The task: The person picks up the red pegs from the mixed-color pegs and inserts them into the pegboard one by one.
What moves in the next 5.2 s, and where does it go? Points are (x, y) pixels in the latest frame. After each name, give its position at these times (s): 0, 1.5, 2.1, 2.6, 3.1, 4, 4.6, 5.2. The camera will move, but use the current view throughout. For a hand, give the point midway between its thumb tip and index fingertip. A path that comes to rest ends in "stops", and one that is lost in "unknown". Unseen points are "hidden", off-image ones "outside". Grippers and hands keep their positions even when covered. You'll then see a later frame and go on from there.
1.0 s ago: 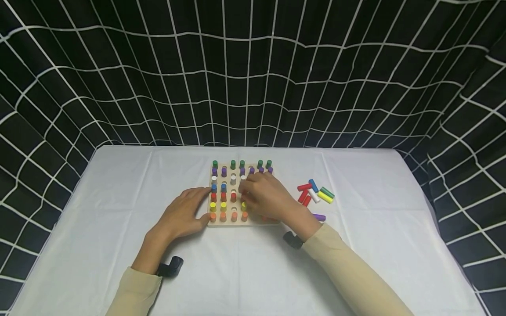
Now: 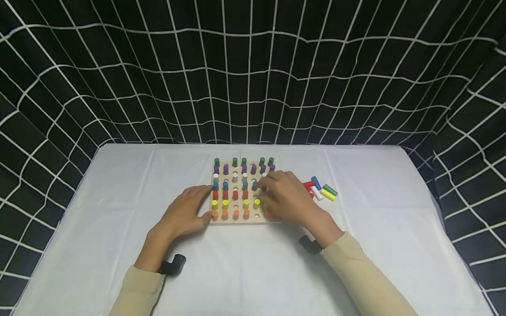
right hand: (270, 189) (318, 195) (318, 198) (319, 200) (319, 202) (321, 199) (319, 198) (315, 197)

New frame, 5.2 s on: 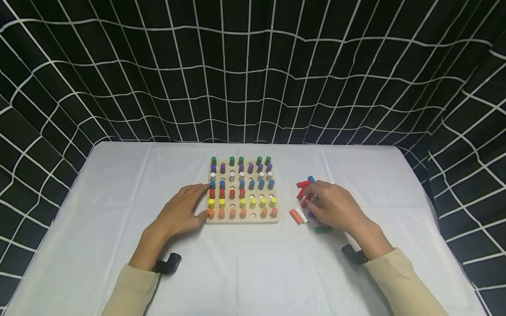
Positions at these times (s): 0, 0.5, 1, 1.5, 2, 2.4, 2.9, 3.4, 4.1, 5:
red peg: (304, 203) (300, 200) (296, 197) (286, 197) (277, 194) (272, 195) (264, 194) (255, 194) stops
right hand: (312, 197) (310, 194) (305, 192) (296, 191) (285, 190) (281, 190) (273, 189) (266, 189) (263, 190) (287, 185)

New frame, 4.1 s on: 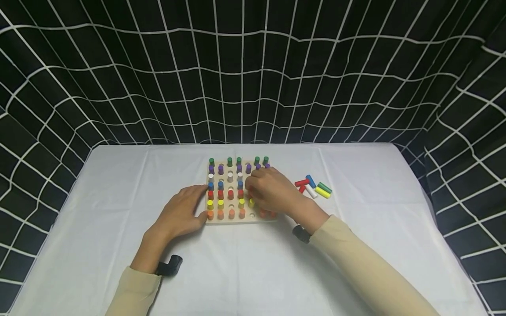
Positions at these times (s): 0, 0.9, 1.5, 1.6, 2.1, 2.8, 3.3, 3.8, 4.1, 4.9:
right hand: (260, 190) (285, 184) (305, 185) (307, 186) (310, 190) (312, 193) (313, 192) (315, 190) (314, 191) (311, 187)

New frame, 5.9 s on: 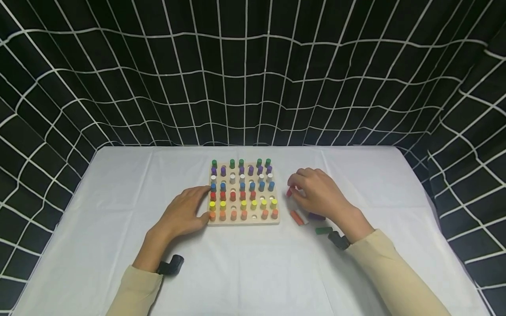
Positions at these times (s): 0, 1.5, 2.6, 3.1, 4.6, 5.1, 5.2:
red peg: (290, 191) (263, 195) stops
right hand: (300, 187) (273, 190) (276, 192) (295, 189) (313, 187) stops

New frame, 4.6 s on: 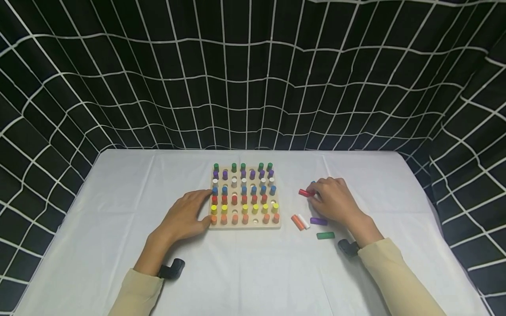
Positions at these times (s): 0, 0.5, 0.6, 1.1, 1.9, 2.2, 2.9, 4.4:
red peg: (305, 193) (303, 194) (304, 195) (306, 196) (302, 196) (299, 197) (286, 197) (275, 199)
right hand: (315, 191) (315, 190) (315, 190) (312, 189) (311, 190) (308, 191) (296, 192) (280, 195)

